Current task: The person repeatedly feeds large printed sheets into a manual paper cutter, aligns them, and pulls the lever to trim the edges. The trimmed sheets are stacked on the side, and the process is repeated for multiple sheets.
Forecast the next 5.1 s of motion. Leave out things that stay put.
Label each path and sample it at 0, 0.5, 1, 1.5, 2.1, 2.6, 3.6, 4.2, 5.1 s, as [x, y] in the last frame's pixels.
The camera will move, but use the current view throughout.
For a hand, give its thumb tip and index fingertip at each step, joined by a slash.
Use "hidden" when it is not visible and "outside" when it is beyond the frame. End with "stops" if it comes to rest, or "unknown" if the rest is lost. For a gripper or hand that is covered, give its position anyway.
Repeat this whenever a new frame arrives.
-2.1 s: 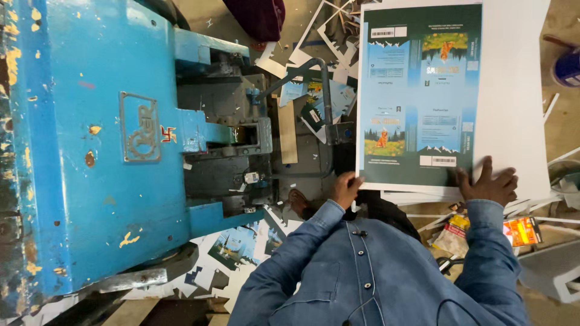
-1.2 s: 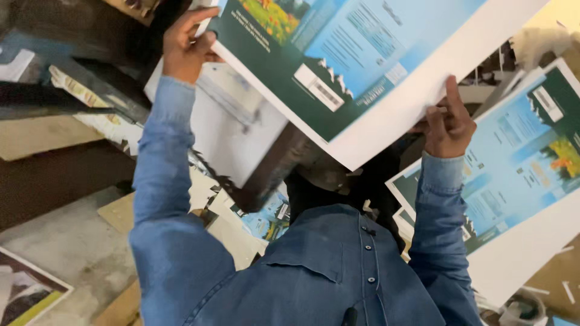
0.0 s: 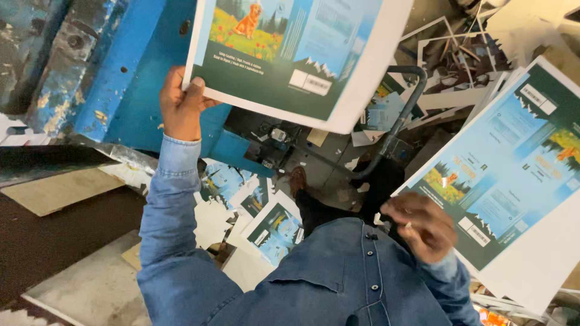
printed carton sheet: [295, 45] [276, 85] [269, 62] [280, 85] hidden hidden hidden hidden hidden
printed carton sheet: [512, 177] [512, 177] [512, 177] [512, 177] [512, 177] [510, 186] [312, 66] [185, 71] hidden
printed carton sheet: hidden hidden hidden hidden hidden hidden [519, 177] [519, 177] [444, 167]
left hand: [204, 77]/[205, 71] [154, 45]/[152, 43] [152, 33]/[145, 24] [207, 97]/[203, 101] [224, 119]/[247, 113] [388, 202]/[391, 192] [217, 86]/[205, 82] [159, 52]/[157, 44] [355, 147]/[364, 136]
right hand: [398, 230]/[393, 218] [418, 324]/outside [391, 231]/[393, 236] [395, 219]/[400, 195] [398, 213]/[402, 194] [419, 230]/[438, 220] [361, 112]/[370, 83] [410, 214]/[460, 194] [442, 300]/[474, 317]

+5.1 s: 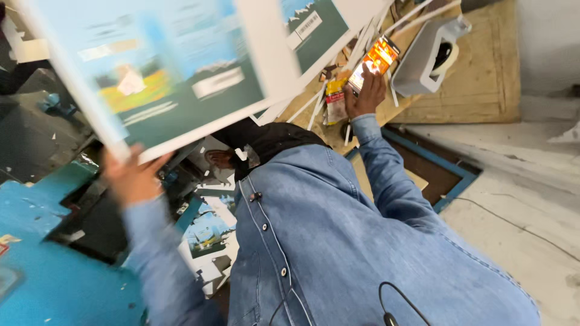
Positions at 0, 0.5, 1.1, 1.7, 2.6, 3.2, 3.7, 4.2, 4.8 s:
printed carton sheet: [168, 63] outside [45, 254] hidden hidden hidden hidden hidden hidden
printed carton sheet: [322, 32] [322, 32] [322, 32] outside outside [27, 219] outside stops
printed carton sheet: hidden hidden hidden hidden [164, 4] [164, 4] [164, 4] [164, 4] outside
stack of printed sheets: [322, 41] [322, 41] [322, 41] [322, 41] [322, 41] [322, 41] [322, 41] [322, 41] outside
left hand: [135, 156]/[124, 137] outside [48, 309]/[42, 314] [62, 269]/[68, 239] outside [10, 317]/[6, 320] outside [211, 185]/[215, 171] [263, 107]/[226, 91]
right hand: [344, 84]/[366, 60] [285, 68]/[291, 36] [285, 58]/[271, 42] [282, 92]/[263, 50] outside [241, 80]/[233, 37] [238, 89]/[232, 42] [267, 80]/[268, 40] outside

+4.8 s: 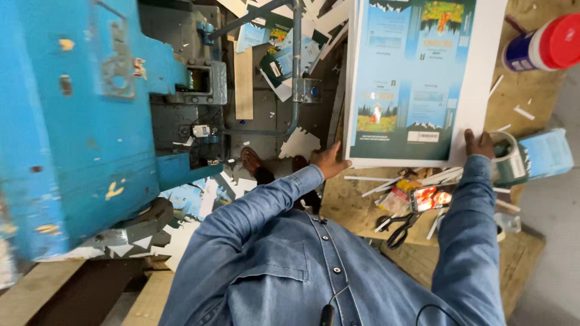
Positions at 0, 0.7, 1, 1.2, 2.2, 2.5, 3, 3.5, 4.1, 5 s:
printed carton sheet: [421, 72] [405, 80] [389, 92] [387, 98] [348, 95] [227, 64] [170, 57] [46, 116] hidden hidden
printed carton sheet: hidden hidden hidden hidden [411, 62] [411, 62] [411, 62] [411, 62] [397, 92] [204, 62]
stack of printed sheets: [426, 77] [414, 89] [397, 101] [397, 107] [399, 86] stops
left hand: [357, 160]/[341, 133] [334, 138]/[318, 128] [322, 126]/[309, 109] [315, 126]/[308, 107] [256, 136]/[255, 117] [84, 171]/[61, 147] [97, 131]/[88, 115] [28, 282]/[18, 279] [316, 125]/[317, 124] [69, 116]/[41, 97]
right hand: [459, 117]/[484, 116] [431, 133]/[460, 137] [411, 146]/[450, 151] [408, 147]/[448, 151] [377, 143]/[393, 127] [334, 83]/[350, 51] [231, 60]/[237, 19] [325, 134]/[324, 94] [323, 134]/[324, 107] [288, 67]/[295, 25]

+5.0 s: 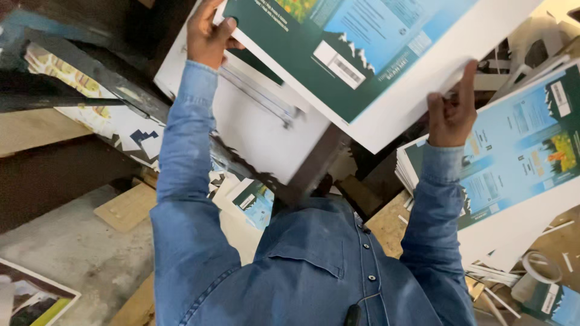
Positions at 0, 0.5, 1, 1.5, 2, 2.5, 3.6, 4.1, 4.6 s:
printed carton sheet: [512, 163] [512, 163] [512, 163] [525, 165] [481, 168] [361, 26] hidden hidden hidden
printed carton sheet: hidden hidden hidden hidden [518, 146] [518, 146] [518, 146] [525, 153] [370, 21]
right hand: [435, 100]/[471, 72] [401, 81]/[409, 57] [392, 172]/[411, 144] [418, 169]/[442, 155] [442, 184]/[459, 173] [451, 18]/outside [397, 167]/[419, 138] [481, 205]/[505, 203] [430, 95]/[470, 70]

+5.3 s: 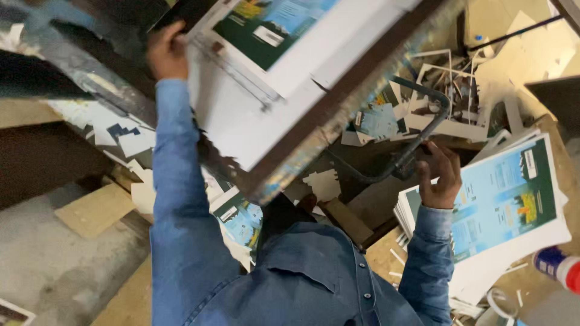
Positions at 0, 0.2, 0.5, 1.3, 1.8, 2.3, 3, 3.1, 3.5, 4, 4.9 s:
printed carton sheet: [494, 204] [494, 204] [494, 204] [480, 219] [387, 76] [295, 6] hidden hidden hidden hidden hidden
printed carton sheet: hidden hidden hidden [500, 211] [500, 211] [500, 211] [500, 211] [472, 221] [435, 210] [377, 89] hidden
left hand: [182, 32]/[180, 22] [110, 129]/[103, 122] [292, 166]/[292, 161] [381, 222]/[390, 209] [285, 63]/[284, 43] [190, 22]/[195, 14] [350, 189]/[352, 186] [385, 198]/[385, 195] [390, 218]/[395, 212] [286, 67]/[288, 48] [168, 176]/[169, 172]
right hand: [413, 168]/[432, 151] [390, 207]/[415, 183] [382, 208]/[404, 185] [441, 250]/[448, 238] [435, 120]/[475, 107] [400, 108]/[404, 81] [393, 208]/[408, 188] [397, 209]/[417, 192] [431, 256]/[448, 257] [434, 140]/[470, 129] [387, 228]/[410, 202]

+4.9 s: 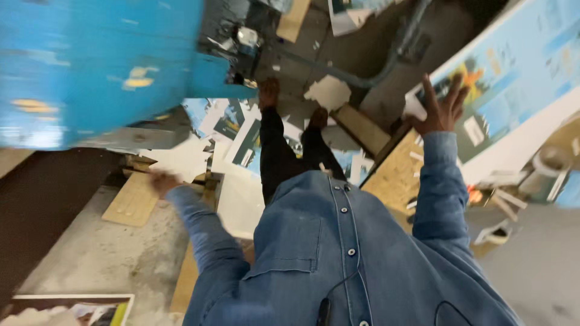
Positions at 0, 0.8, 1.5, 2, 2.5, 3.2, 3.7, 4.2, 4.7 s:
printed carton sheet: [512, 81] [512, 81] [512, 81] [512, 81] [483, 148] [521, 91] outside outside hidden
left hand: [151, 159]/[151, 154] [236, 159]/[240, 154] [240, 172]/[248, 170] [233, 150]/[239, 149] [308, 135]/[305, 126] [393, 124]/[397, 92] unknown
right hand: [405, 117]/[427, 76] [393, 101]/[414, 74] [401, 100]/[424, 78] [400, 104]/[415, 87] [388, 99]/[408, 83] [505, 107]/[524, 84] outside [476, 10]/outside [410, 102]/[425, 74]

